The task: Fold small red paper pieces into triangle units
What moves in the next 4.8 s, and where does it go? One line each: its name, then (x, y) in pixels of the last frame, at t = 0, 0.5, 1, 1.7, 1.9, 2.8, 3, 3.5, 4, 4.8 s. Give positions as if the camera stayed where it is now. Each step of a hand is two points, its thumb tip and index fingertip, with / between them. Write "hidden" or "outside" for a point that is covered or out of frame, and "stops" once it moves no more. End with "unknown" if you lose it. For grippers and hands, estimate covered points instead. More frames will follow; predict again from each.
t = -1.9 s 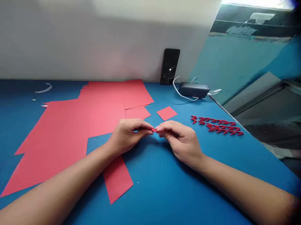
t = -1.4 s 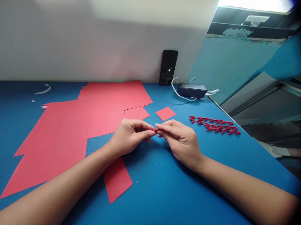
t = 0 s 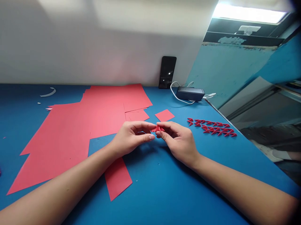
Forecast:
interlocked red paper triangle units: (157, 129) (155, 130) (156, 131) (154, 128) (155, 130) (155, 135) (153, 135) (153, 134) (155, 132) (155, 135)
folded red paper triangle unit: (190, 124) (190, 124) (190, 124) (190, 124) (190, 124) (190, 124) (190, 124) (190, 124) (190, 120) (163, 131)
left hand: (155, 137)/(156, 128) (155, 134)/(157, 130) (154, 133)/(159, 132) (153, 130)/(153, 128) (154, 132)/(154, 130) (154, 137)/(156, 136) (154, 138)/(155, 136) (154, 138)/(156, 133) (151, 132)/(157, 132) (155, 138)/(157, 136)
right hand: (157, 132)/(156, 125) (156, 134)/(153, 128) (157, 134)/(152, 128) (158, 133)/(154, 123) (156, 134)/(154, 127) (153, 140)/(156, 136) (153, 141)/(155, 137) (157, 135)/(154, 137) (192, 124)/(190, 125) (167, 134)/(159, 136)

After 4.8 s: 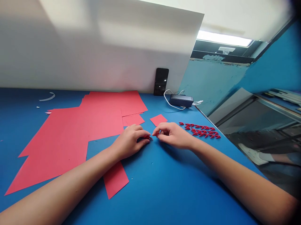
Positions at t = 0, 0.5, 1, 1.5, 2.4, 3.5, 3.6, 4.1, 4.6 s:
interlocked red paper triangle units: (149, 137) (147, 137) (146, 133) (147, 135) (147, 132) (143, 129) (144, 129) (144, 131) (145, 134)
folded red paper triangle unit: (157, 134) (152, 137) (158, 133) (151, 137) (151, 133) (149, 139) (149, 139) (148, 141) (151, 139)
left hand: (149, 140)/(151, 138) (147, 138)/(149, 137) (146, 135)/(148, 135) (145, 135)/(148, 134) (147, 135)/(147, 131) (147, 132)/(148, 126) (146, 132)/(147, 125) (147, 134)/(148, 129) (147, 137)/(149, 132)
right hand: (160, 136)/(153, 138) (155, 137)/(152, 137) (158, 134)/(157, 135) (155, 138)/(152, 138) (153, 136)/(151, 133) (154, 142)/(149, 142) (154, 142)/(149, 142) (153, 144)/(148, 145) (152, 142)/(151, 134)

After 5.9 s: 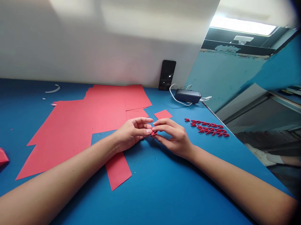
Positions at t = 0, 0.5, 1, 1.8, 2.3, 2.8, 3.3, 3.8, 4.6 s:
interlocked red paper triangle units: (152, 133) (153, 131) (153, 130) (151, 128) (149, 136) (144, 134) (145, 132) (146, 133) (150, 130)
left hand: (152, 133)/(153, 121) (154, 136)/(155, 131) (154, 133)/(155, 132) (150, 128)/(151, 128) (153, 143)/(157, 134) (148, 142)/(151, 135) (145, 134)/(149, 130) (146, 137)/(150, 133) (150, 130)/(153, 129)
right hand: (156, 135)/(152, 132) (157, 134)/(156, 131) (157, 134)/(154, 127) (153, 137)/(156, 132) (156, 137)/(155, 137) (158, 133)/(153, 133) (155, 137)/(148, 135) (155, 139)/(146, 136) (153, 137)/(153, 136)

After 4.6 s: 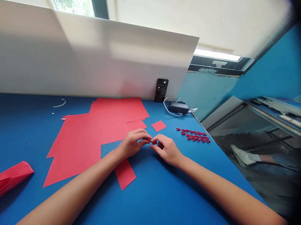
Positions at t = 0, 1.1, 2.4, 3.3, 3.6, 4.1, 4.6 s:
interlocked red paper triangle units: (150, 141) (156, 148) (159, 149) (156, 150) stops
folded red paper triangle unit: (154, 142) (161, 148) (162, 146) (162, 147) (160, 148) (161, 153) (162, 152)
left hand: (150, 141)/(152, 140) (157, 151)/(157, 146) (160, 154)/(162, 150) (158, 152)/(161, 150) (157, 150)/(159, 152) (159, 151)/(161, 147) (160, 151)/(158, 151)
right hand: (151, 146)/(152, 145) (161, 151)/(163, 148) (163, 148)/(161, 143) (163, 150)/(162, 148) (162, 153)/(162, 152) (163, 158)/(164, 160) (163, 158)/(164, 159)

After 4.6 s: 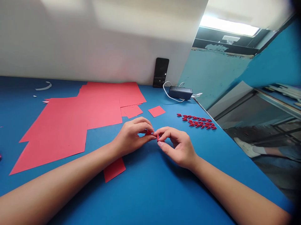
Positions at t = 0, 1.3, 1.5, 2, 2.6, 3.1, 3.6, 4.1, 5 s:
interlocked red paper triangle units: (149, 133) (152, 129) (151, 129) hidden hidden hidden (155, 129) (157, 130) (154, 129)
folded red paper triangle unit: (158, 137) (158, 133) (158, 131) (156, 132) (156, 132) (156, 134) (160, 129) stops
left hand: (155, 136)/(153, 136) (152, 131)/(156, 133) (151, 128)/(154, 131) (151, 131)/(155, 132) (150, 131)/(155, 133) (151, 134)/(159, 132) (154, 131)/(158, 126) (156, 133)/(162, 130) (154, 130)/(157, 130)
right hand: (159, 144)/(160, 145) (160, 136)/(160, 133) (159, 136)/(158, 129) (157, 135)/(155, 131) (158, 134)/(155, 133) (156, 136)/(154, 135) (162, 127)/(160, 133) (161, 130)/(160, 126) (159, 134)/(157, 127)

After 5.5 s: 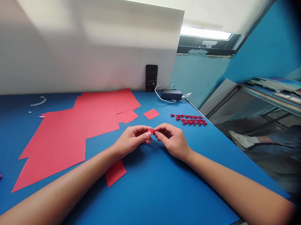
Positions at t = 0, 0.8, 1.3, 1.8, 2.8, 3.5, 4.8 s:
interlocked red paper triangle units: (150, 131) (150, 130) (151, 130) (150, 130) (153, 134) (152, 135) (151, 140)
left hand: (153, 134)/(156, 133) (149, 132)/(150, 128) (151, 134)/(151, 129) (151, 135)/(151, 129) (152, 135)/(149, 137) (151, 137)/(149, 138) (149, 141)/(149, 143)
right hand: (156, 133)/(154, 132) (159, 133)/(157, 128) (159, 130)/(157, 126) (155, 135)/(152, 128) (154, 138)/(152, 136) (153, 139)/(153, 139) (155, 138)/(155, 140)

